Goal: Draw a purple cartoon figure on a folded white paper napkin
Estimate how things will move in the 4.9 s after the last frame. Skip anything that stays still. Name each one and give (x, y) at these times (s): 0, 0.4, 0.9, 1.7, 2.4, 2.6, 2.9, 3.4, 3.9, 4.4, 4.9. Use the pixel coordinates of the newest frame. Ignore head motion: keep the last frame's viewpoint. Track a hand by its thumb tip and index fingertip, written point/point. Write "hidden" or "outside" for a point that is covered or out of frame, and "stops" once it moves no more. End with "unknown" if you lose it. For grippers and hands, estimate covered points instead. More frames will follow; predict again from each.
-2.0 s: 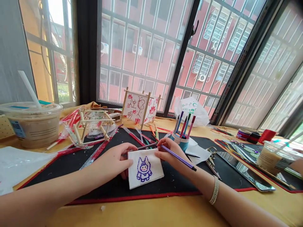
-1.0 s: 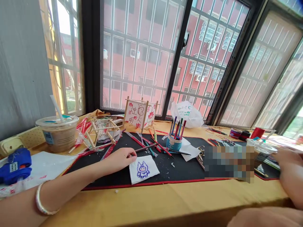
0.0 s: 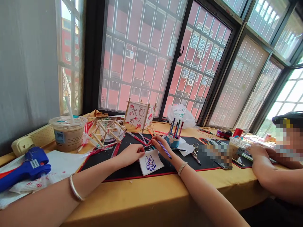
folded white paper napkin with cartoon figure: (151, 163) (154, 160) (151, 169) stops
purple felt-tip pen: (163, 148) (166, 148) (168, 143) (163, 150) (163, 148) (164, 141) (163, 145) (161, 149) stops
left hand: (147, 154)/(144, 153) (149, 152)/(146, 154) (145, 161)/(139, 163) (141, 164)/(140, 167) (143, 164)/(139, 169) (143, 162)/(139, 168) (142, 163)/(138, 169) (142, 165)/(138, 171) (143, 164)/(139, 171) (143, 164)/(142, 170) (142, 162)/(142, 168)
right hand: (149, 140)/(149, 141) (149, 147)/(151, 145) (152, 137)/(149, 144) (148, 153)/(155, 159) (149, 151)/(156, 157) (156, 139)/(161, 146) (152, 144)/(158, 150) (146, 154)/(155, 158) stops

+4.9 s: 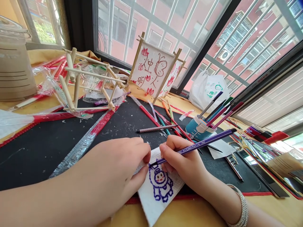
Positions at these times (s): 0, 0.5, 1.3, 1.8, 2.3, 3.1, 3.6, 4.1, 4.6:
purple felt-tip pen: (193, 148) (195, 146) (199, 153) (202, 157) (198, 155) (195, 153) (196, 152) stops
left hand: (146, 160)/(142, 168) (145, 161)/(142, 169) (145, 161)/(143, 170) (142, 166)/(144, 168) stops
right hand: (158, 147)/(174, 160) (160, 146)/(177, 160) (160, 153)/(177, 167) (159, 157)/(179, 171) (158, 159)/(175, 172) (159, 158)/(178, 171) (159, 156)/(179, 169) (159, 153)/(178, 167) (159, 153)/(176, 168)

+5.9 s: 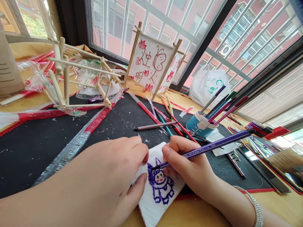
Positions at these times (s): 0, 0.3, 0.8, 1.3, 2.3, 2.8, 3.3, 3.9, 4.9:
purple felt-tip pen: (203, 149) (202, 149) (204, 149) (204, 153) (201, 152) (204, 152) (204, 147) (204, 149) (205, 144)
right hand: (160, 151)/(180, 166) (161, 151)/(180, 165) (160, 149)/(178, 165) (159, 155)/(181, 170) (160, 161)/(183, 172) (161, 164)/(184, 175) (164, 148)/(183, 162) (162, 148)/(183, 164) (165, 145)/(184, 160)

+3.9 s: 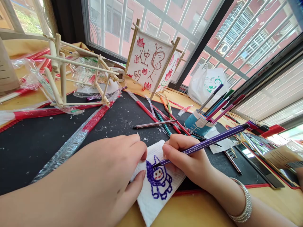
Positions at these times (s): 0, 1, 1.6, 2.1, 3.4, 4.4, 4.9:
purple felt-tip pen: (201, 146) (202, 141) (200, 141) (199, 141) (198, 138) stops
right hand: (160, 146)/(181, 160) (163, 142)/(181, 157) (162, 143)/(181, 158) (162, 142)/(179, 155) (163, 138)/(178, 152) (163, 142)/(180, 155) (162, 142)/(180, 154)

